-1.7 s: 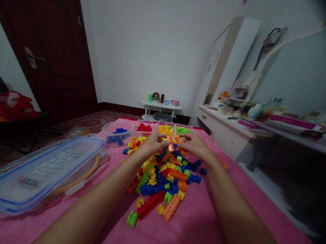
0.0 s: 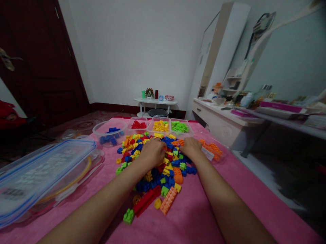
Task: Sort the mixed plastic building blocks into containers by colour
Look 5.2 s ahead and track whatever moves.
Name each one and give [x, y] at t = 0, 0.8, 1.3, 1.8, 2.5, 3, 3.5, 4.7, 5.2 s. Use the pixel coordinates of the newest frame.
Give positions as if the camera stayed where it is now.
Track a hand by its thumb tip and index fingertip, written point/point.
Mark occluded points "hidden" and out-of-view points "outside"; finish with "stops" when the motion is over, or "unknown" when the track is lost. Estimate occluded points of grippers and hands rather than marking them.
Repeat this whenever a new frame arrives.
flat orange block: [184, 135] [192, 127] [207, 129] hidden hidden hidden hidden hidden hidden
small orange block: hidden hidden hidden [161, 141] [164, 146] [164, 138] [204, 132] hidden hidden
left hand: [163, 150]/[166, 149] [161, 160]/[159, 153] [154, 153]/[156, 151] [166, 144]/[165, 138] [160, 148]/[160, 149] [167, 143]/[167, 135] [156, 145]/[159, 141] [157, 158]/[160, 159] [164, 145]/[167, 141]

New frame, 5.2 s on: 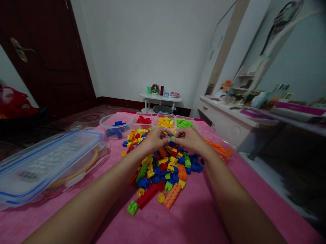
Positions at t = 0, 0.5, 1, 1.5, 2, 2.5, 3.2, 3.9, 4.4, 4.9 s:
pile of mixed building blocks: [163, 165] [163, 165] [163, 165] [163, 165] [163, 163] [162, 162] [155, 165] [158, 162] [153, 167] [150, 166]
left hand: [170, 141]/[173, 138] [165, 149]/[167, 149] [166, 138]/[164, 144] [163, 136]/[162, 143] [163, 137]/[162, 144] [163, 137]/[164, 143] [156, 128]/[157, 133] [156, 122]/[158, 126] [150, 120]/[153, 124] [149, 120]/[151, 124]
right hand: [174, 140]/[174, 142] [174, 143]/[174, 140] [169, 142]/[169, 140] [181, 119]/[185, 113] [188, 153]/[186, 144] [185, 152]/[184, 148] [158, 131]/[156, 132] [189, 192]/[180, 160] [156, 148]/[152, 136] [160, 141]/[156, 139]

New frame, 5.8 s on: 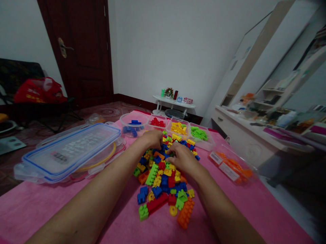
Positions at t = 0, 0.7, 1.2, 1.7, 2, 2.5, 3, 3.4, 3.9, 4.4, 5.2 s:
handful of small blue blocks: hidden [168, 132] [174, 145] [144, 112] hidden hidden hidden hidden hidden hidden hidden
left hand: [159, 149]/[161, 147] [168, 127]/[173, 129] [184, 134]/[185, 141] [155, 114]/[152, 115] [149, 126]/[146, 122] [142, 130]/[144, 127] [154, 164]/[158, 164] [154, 164]/[152, 163] [164, 140]/[161, 142] [173, 147]/[165, 148] unknown
right hand: [167, 159]/[167, 154] [183, 158]/[182, 155] [178, 140]/[180, 131] [182, 135]/[182, 130] [178, 140]/[176, 135] [161, 170]/[156, 158] [191, 150]/[188, 149] [187, 163]/[183, 159] [182, 159]/[179, 153] [185, 157]/[183, 156] [181, 137]/[181, 137]

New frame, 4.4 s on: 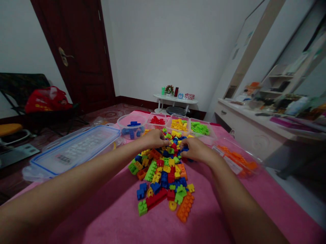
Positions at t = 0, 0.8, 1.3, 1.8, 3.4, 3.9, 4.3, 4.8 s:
pile of mixed building blocks: [163, 167] [163, 167] [163, 167] [163, 167] [163, 167] [163, 167] [163, 167] [162, 153]
handful of red blocks: hidden hidden hidden [177, 142] [166, 137] [159, 125] [153, 116] hidden
right hand: [183, 153]/[182, 151] [176, 133]/[177, 132] [177, 146]/[174, 140] [179, 146]/[177, 143] [183, 140]/[181, 135] [184, 127]/[184, 124] [186, 127]/[184, 127] [137, 189]/[133, 169]

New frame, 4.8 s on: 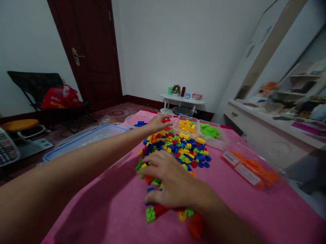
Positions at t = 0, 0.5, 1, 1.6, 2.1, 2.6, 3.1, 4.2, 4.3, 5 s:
pile of mixed building blocks: [174, 159] [176, 167] [173, 164] [175, 162] stops
long red block: [160, 210] [165, 162] [165, 162] [165, 162] [165, 162] [164, 161] [176, 154] [168, 121] [163, 114] hidden
left hand: [173, 123]/[172, 119] [171, 131]/[174, 130] [206, 235]/[218, 228] [180, 139]/[182, 136] [149, 151]/[150, 146] [152, 147]/[155, 145] [169, 161]/[166, 156] [175, 114]/[174, 116] [172, 108]/[167, 108] [179, 148]/[182, 143]
right hand: [147, 197]/[142, 174] [164, 162]/[161, 158] [187, 141]/[184, 140] [193, 139]/[190, 139] [182, 147]/[178, 144] [168, 163]/[165, 157] [182, 158]/[178, 154] [196, 132]/[195, 132] [195, 133]/[193, 134] [189, 147]/[193, 152]

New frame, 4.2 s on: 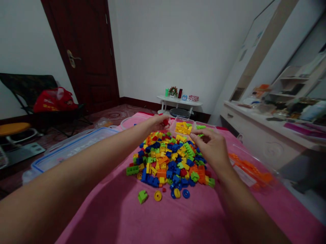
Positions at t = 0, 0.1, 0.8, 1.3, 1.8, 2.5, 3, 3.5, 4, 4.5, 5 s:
long red block: [164, 123] [159, 117] hidden hidden hidden hidden hidden hidden hidden hidden hidden
handful of blue blocks: hidden hidden [175, 147] [165, 144] [170, 138] [177, 152] [178, 144] [166, 139] [139, 127] [136, 127] [136, 127]
left hand: [171, 117]/[170, 119] [168, 111]/[163, 111] [175, 151]/[178, 146] [164, 147]/[169, 143] [171, 134]/[174, 133] [175, 152]/[180, 148] [180, 139]/[184, 141] [175, 128]/[175, 131] [147, 122]/[143, 121] [152, 145]/[159, 142] [143, 152]/[149, 149]
right hand: [192, 135]/[190, 135] [190, 136]/[189, 137] [185, 150]/[189, 155] [181, 153]/[173, 144] [185, 148]/[182, 145] [186, 154]/[183, 148] [186, 141]/[186, 134] [182, 139]/[184, 133] [182, 141]/[181, 138] [178, 145]/[175, 145] [176, 147]/[173, 149]

